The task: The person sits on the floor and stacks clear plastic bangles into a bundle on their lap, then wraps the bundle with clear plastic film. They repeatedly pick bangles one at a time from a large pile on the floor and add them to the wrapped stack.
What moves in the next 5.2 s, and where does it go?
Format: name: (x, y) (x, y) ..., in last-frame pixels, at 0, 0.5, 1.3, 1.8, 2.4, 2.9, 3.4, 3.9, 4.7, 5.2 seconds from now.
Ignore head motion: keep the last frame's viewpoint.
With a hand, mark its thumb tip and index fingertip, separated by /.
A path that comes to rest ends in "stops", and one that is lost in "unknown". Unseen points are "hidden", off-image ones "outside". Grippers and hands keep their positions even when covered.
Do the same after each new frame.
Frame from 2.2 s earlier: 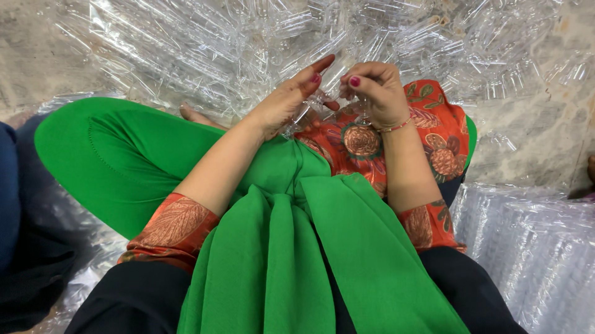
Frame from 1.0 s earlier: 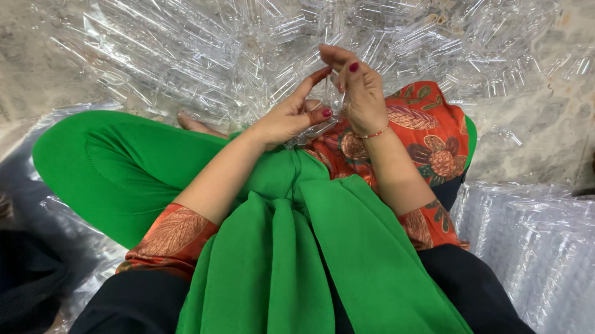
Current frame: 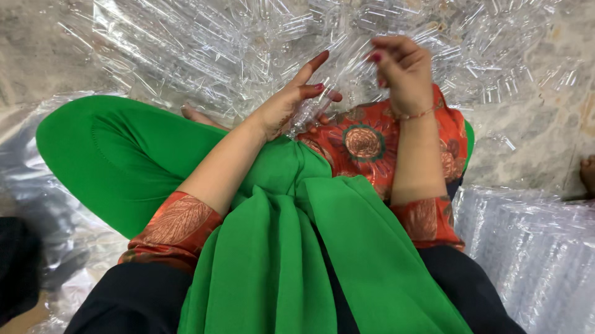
stack of clear plastic bangles: (314, 100) (317, 104) (314, 112) (308, 97) (316, 81) (328, 83) (313, 70) (319, 66) (338, 79) (327, 66)
left hand: (319, 90)/(324, 55) (323, 106)/(328, 62) (321, 108)/(327, 64) (303, 89)/(307, 57) (326, 94)/(328, 51) (336, 101)/(344, 56) (309, 74)/(322, 48) (308, 79)/(326, 45) (332, 106)/(340, 64) (326, 95)/(328, 57)
right hand: (378, 55)/(376, 45) (366, 64)/(365, 56) (364, 70)/(365, 65) (338, 72)/(340, 62) (385, 44)/(389, 49) (356, 67)/(349, 59) (379, 28)/(393, 7) (363, 43)/(386, 18) (390, 63)/(385, 58) (375, 58)/(375, 49)

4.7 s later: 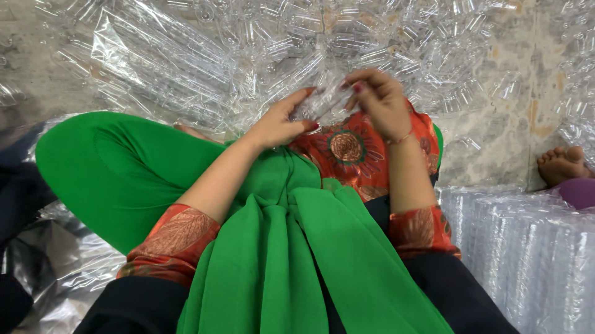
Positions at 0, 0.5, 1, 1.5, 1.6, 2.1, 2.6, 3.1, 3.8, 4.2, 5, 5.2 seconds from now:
stack of clear plastic bangles: (318, 100) (306, 90) (311, 86) (319, 87) (303, 71) (303, 68) (308, 65) (319, 82) (304, 69) (305, 70) (320, 81) (320, 81)
clear plastic bangle: hidden hidden hidden hidden hidden hidden hidden hidden hidden (381, 62) (391, 66) (398, 63)
left hand: (314, 125)/(318, 87) (308, 115)/(307, 82) (305, 118)/(304, 86) (311, 119)/(307, 83) (308, 99)/(295, 64) (304, 98)/(298, 69) (307, 98)/(300, 69) (314, 115)/(309, 82) (305, 111)/(293, 74) (305, 111)/(294, 80) (306, 117)/(299, 84) (307, 119)/(301, 84)
right hand: (362, 84)/(357, 81) (349, 83)/(348, 76) (373, 78)/(374, 62) (364, 74)/(353, 74) (343, 76)/(348, 86) (321, 114)/(332, 93) (343, 89)/(345, 67) (369, 78)/(376, 58) (387, 40)/(399, 33) (372, 60)/(379, 50) (411, 56)/(407, 53) (399, 56)/(410, 47)

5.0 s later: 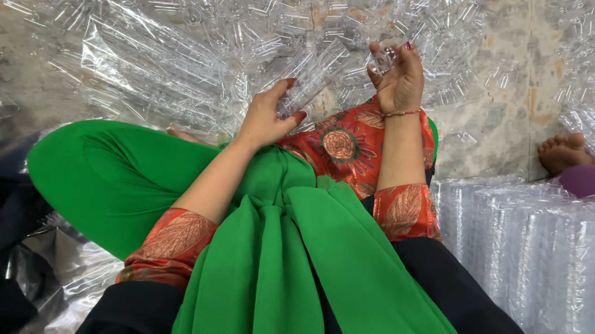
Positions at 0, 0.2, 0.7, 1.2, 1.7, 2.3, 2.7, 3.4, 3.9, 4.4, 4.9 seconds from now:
stack of clear plastic bangles: (314, 79) (314, 79) (323, 90) (313, 67) (320, 66) (339, 64) (303, 41) (340, 73) (335, 85) (314, 62) (311, 61)
clear plastic bag of stacked bangles: (153, 65) (153, 65) (153, 65) (153, 65) (153, 65) (153, 65) (153, 65) (153, 65) (145, 42) (156, 34) (156, 34)
clear plastic bangle: (385, 60) (393, 58) (356, 62) hidden hidden hidden hidden hidden hidden hidden hidden
left hand: (302, 116)/(293, 83) (302, 118)/(296, 83) (304, 127)/(300, 94) (301, 114)/(290, 81) (302, 111)/(291, 76) (311, 113)/(306, 78) (295, 103)/(281, 64) (206, 79)/(145, 74) (195, 48)/(135, 39) (258, 66)/(220, 25) (224, 120)/(213, 100)
right hand: (405, 50)/(401, 47) (393, 50)/(404, 41) (372, 57)/(357, 64) (340, 65)/(351, 54) (381, 50)/(384, 36) (388, 72)/(418, 38) (285, 124)/(300, 82) (289, 116)/(298, 88) (284, 129)/(292, 103) (291, 108)/(304, 83) (321, 95)/(331, 68)

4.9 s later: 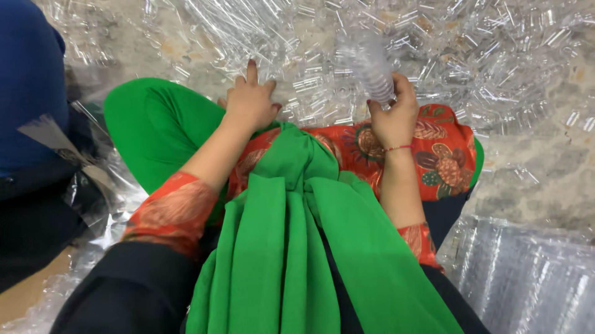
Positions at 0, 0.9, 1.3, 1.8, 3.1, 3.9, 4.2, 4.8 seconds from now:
stack of clear plastic bangles: (370, 67) (294, 53) hidden hidden hidden hidden hidden hidden
clear plastic bag of stacked bangles: (237, 23) (240, 21) (225, 25) (223, 30) (213, 63) stops
empty clear plastic bag: hidden hidden hidden hidden hidden (119, 152) (113, 148) (95, 139)
left hand: (275, 110)/(270, 90) (283, 99)/(299, 59) (309, 107)/(315, 56) (320, 116)/(331, 76) (232, 129)/(238, 110) (170, 179)/(162, 163) (140, 172)/(132, 169) (111, 175)/(104, 160)
right hand: (373, 102)/(388, 77) (328, 93)/(329, 69) (290, 94)/(272, 67) (296, 87)/(305, 59) (321, 100)/(323, 82) (325, 94)/(327, 81) stops

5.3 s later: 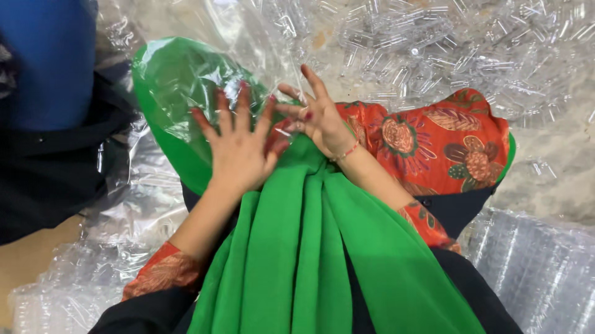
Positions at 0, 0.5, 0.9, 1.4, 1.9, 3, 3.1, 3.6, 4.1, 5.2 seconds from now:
empty clear plastic bag: (218, 74) (268, 100) (257, 115) (208, 55) (346, 50) (362, 58) (352, 60) (387, 40) (420, 36) (362, 106)
left hand: (287, 146)/(273, 98) (252, 159)/(242, 124) (226, 176)/(180, 136) (92, 66)/(93, 57) (329, 86)/(332, 80) (338, 92)/(315, 82) (330, 93)/(304, 87) (343, 116)/(346, 97) (314, 111)/(324, 102) (386, 219)/(415, 197)
right hand: (311, 111)/(304, 68) (362, 78)/(380, 33) (374, 64)/(393, 39) (357, 71)/(373, 50) (358, 74)/(350, 69) (364, 104)/(367, 103) (394, 78)/(409, 86) (344, 113)/(364, 106) (392, 98)/(406, 86) (300, 127)/(337, 61)

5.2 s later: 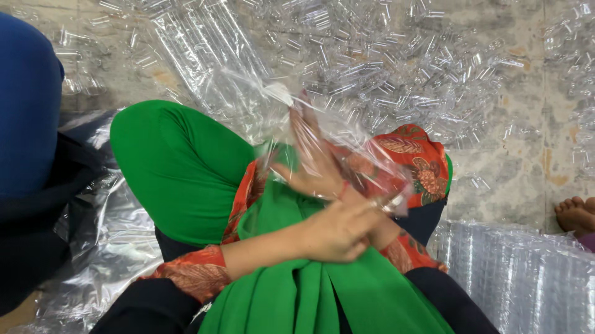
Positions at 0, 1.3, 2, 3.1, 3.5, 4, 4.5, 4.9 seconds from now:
empty clear plastic bag: (325, 144) (190, 236) (241, 198) stops
small stack of clear plastic bangles: hidden hidden hidden (333, 132) (308, 134) (312, 123) (301, 131) (298, 126)
right hand: (271, 167)/(298, 107) (214, 303)/(197, 289) (368, 104)/(377, 83) (346, 120)/(340, 111) (330, 118)/(329, 105) (320, 128)/(324, 116) (315, 139)/(316, 137) (318, 132)/(321, 127)

